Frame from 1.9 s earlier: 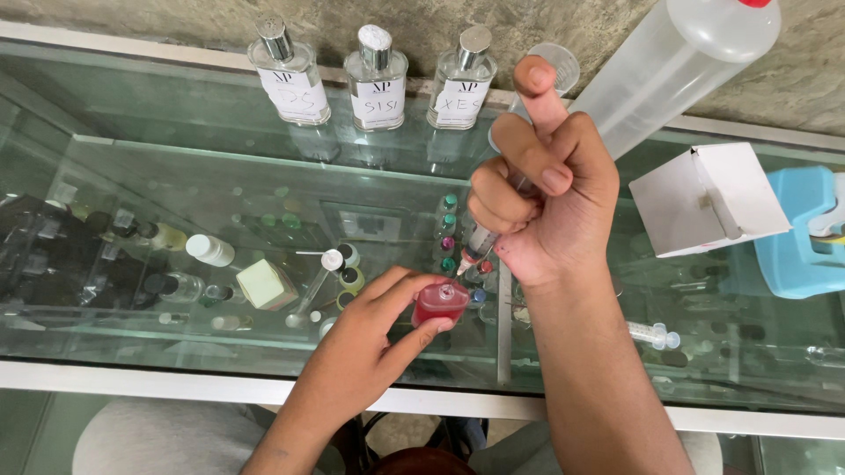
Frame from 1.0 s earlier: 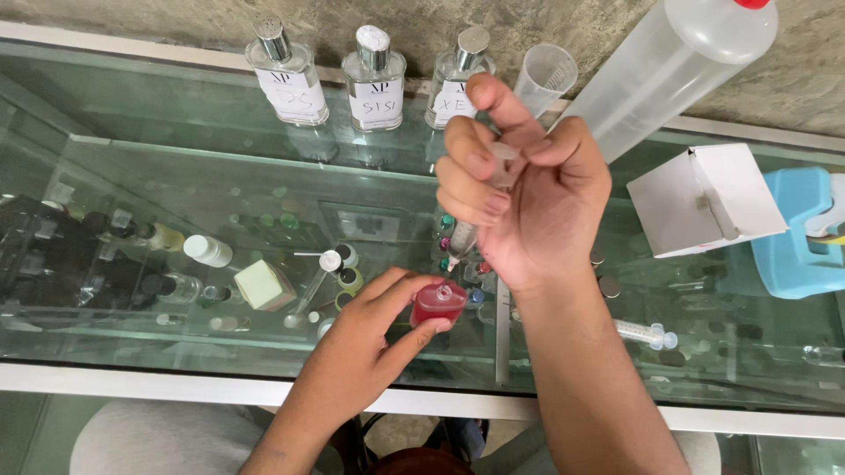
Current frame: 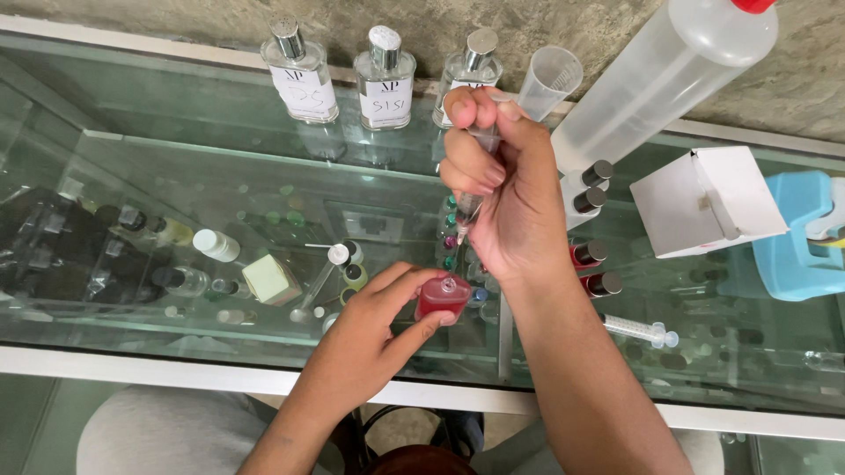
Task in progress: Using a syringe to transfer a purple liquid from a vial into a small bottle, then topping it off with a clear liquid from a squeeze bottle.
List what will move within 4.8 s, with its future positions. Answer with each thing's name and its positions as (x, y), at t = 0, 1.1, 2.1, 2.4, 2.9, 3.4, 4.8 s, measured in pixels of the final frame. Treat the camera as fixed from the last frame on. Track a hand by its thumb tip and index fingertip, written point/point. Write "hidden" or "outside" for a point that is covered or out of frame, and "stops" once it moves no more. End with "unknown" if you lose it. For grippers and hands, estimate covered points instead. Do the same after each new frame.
clear plastic syringe with needle: (475, 178) (489, 164) (510, 173) (506, 170) (506, 173) (508, 176) (517, 183)
right hand: (498, 108)/(482, 129) (523, 95)/(481, 99) (554, 97)/(530, 98) (550, 99)/(519, 100) (551, 101)/(530, 102) (554, 97)/(538, 95) (580, 96)/(546, 110)

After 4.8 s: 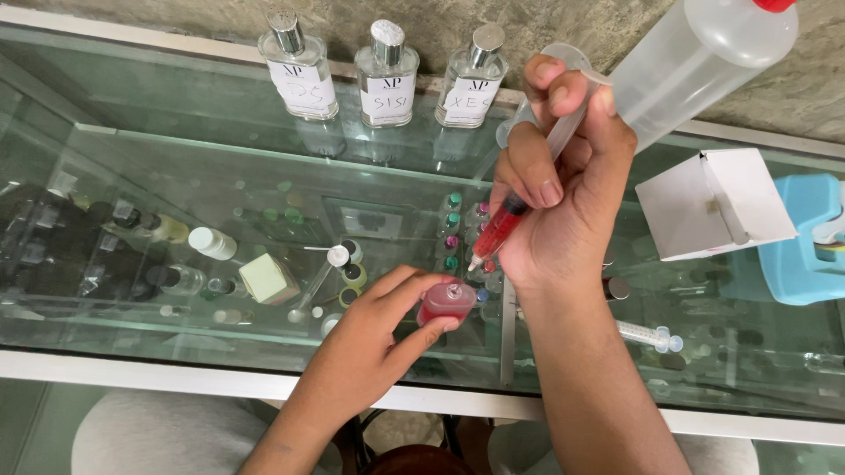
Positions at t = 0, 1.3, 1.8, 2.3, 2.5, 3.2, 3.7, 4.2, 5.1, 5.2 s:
clear plastic syringe with needle: (528, 189) (532, 185) (537, 196) (538, 197) (537, 197) (531, 204) (526, 209) stops
right hand: (598, 98)/(561, 113) (622, 91)/(576, 117) (668, 94)/(569, 180) (642, 87)/(578, 167) (641, 98)/(576, 152) (612, 129)/(581, 132) (597, 139)/(582, 125) (594, 149)/(581, 121) (574, 152)/(582, 113) (571, 152)/(584, 113)

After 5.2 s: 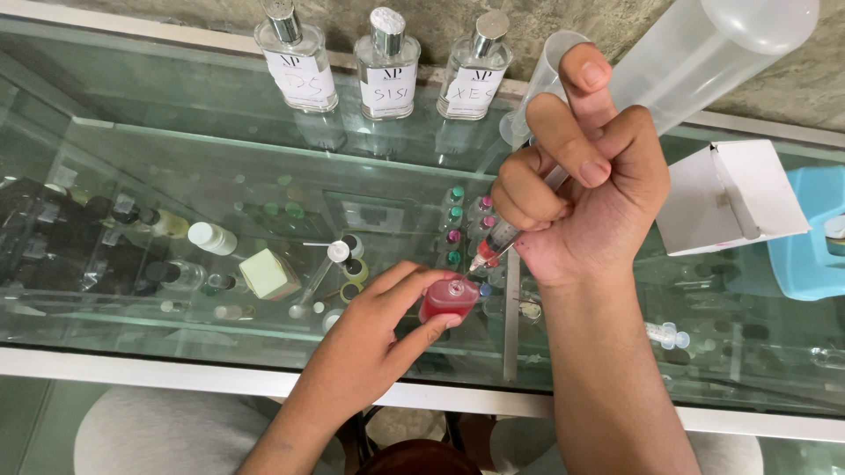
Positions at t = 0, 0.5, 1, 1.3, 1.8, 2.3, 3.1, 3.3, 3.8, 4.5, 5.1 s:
clear plastic syringe with needle: (528, 207) (526, 209) (513, 212) (477, 191) (485, 180) (502, 177) stops
right hand: (581, 144)/(596, 103) (568, 150)/(602, 105) (557, 147)/(558, 88) (498, 144)/(470, 123) (497, 116)/(502, 145) (528, 99)/(532, 140) (548, 92)/(521, 128) (550, 89)/(521, 126) (553, 88)/(521, 124) (547, 78)/(514, 114) (540, 78)/(541, 101)

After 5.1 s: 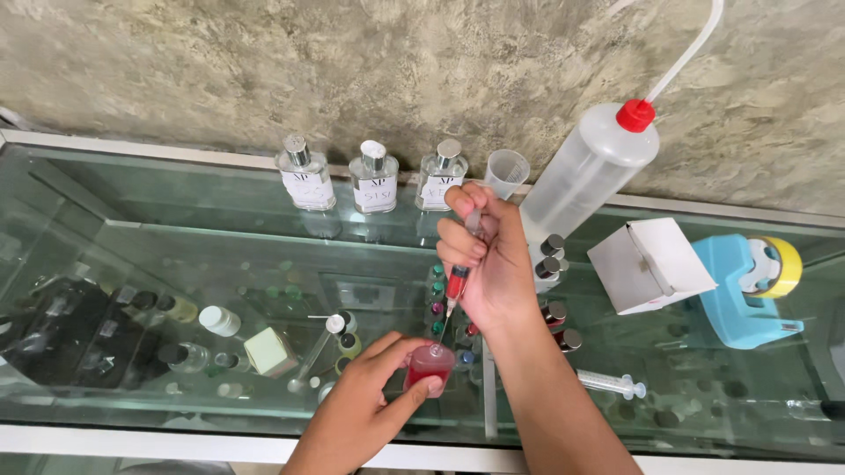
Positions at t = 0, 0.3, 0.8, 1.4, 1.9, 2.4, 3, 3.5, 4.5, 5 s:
clear plastic syringe with needle: (463, 259) (466, 259) (467, 255) (469, 260) (474, 263) (477, 262) (473, 265) (475, 271) (490, 256) (490, 253)
right hand: (479, 193)/(482, 208) (488, 191)/(481, 206) (492, 189)/(475, 203) (496, 187)/(467, 196) (506, 193)/(479, 221) (513, 188)/(490, 246) (506, 190)/(487, 258) (528, 175)/(505, 263) (543, 178)/(502, 224) (533, 186)/(504, 213)

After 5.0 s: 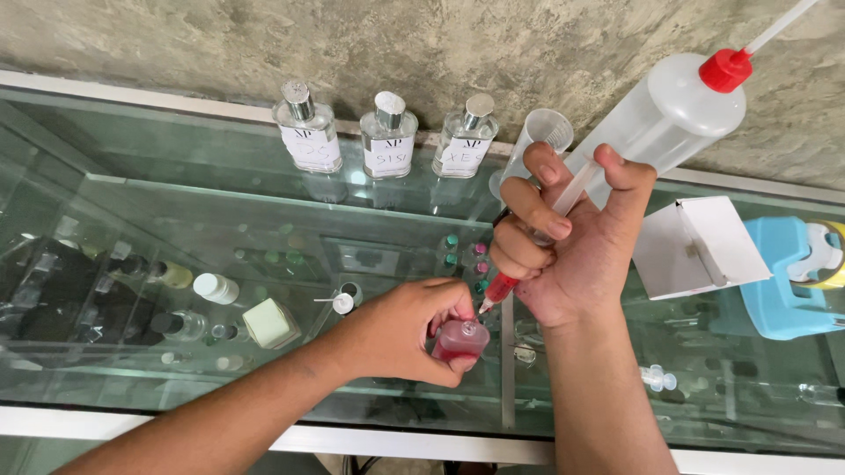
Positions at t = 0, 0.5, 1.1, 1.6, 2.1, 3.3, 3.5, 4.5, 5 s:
clear plastic syringe with needle: (537, 237) (534, 239) (531, 245) (528, 247) (524, 251) (520, 258) (520, 258) (485, 233) (496, 227)
left hand: (463, 369)/(459, 332) (463, 368)/(457, 330) (464, 367)/(457, 329) (464, 369)/(455, 330) (464, 369)/(458, 331) (465, 369)/(458, 330) (463, 369)/(458, 330) (464, 351)/(458, 313) (464, 350)/(462, 317)
right hand: (603, 156)/(558, 188) (593, 169)/(559, 188) (578, 177)/(562, 188) (568, 188)/(559, 188) (560, 196)/(559, 186) (536, 208)/(564, 183) (534, 204)/(564, 182) (500, 174)/(486, 191) (519, 164)/(489, 179)

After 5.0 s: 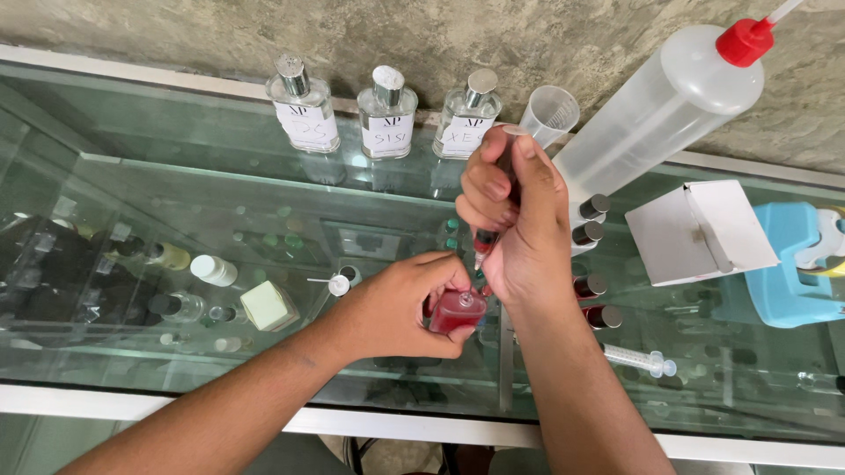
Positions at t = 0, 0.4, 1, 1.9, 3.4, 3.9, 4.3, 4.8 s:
clear plastic syringe with needle: (495, 207) (502, 204) (511, 202) (515, 208) (524, 211) (532, 208) stops
right hand: (520, 140)/(489, 156) (536, 134)/(494, 141) (535, 146)/(519, 126) (555, 133)/(533, 140) (576, 130)/(548, 147) (590, 131)/(552, 150) (592, 131)/(549, 153) (593, 150)/(560, 142)

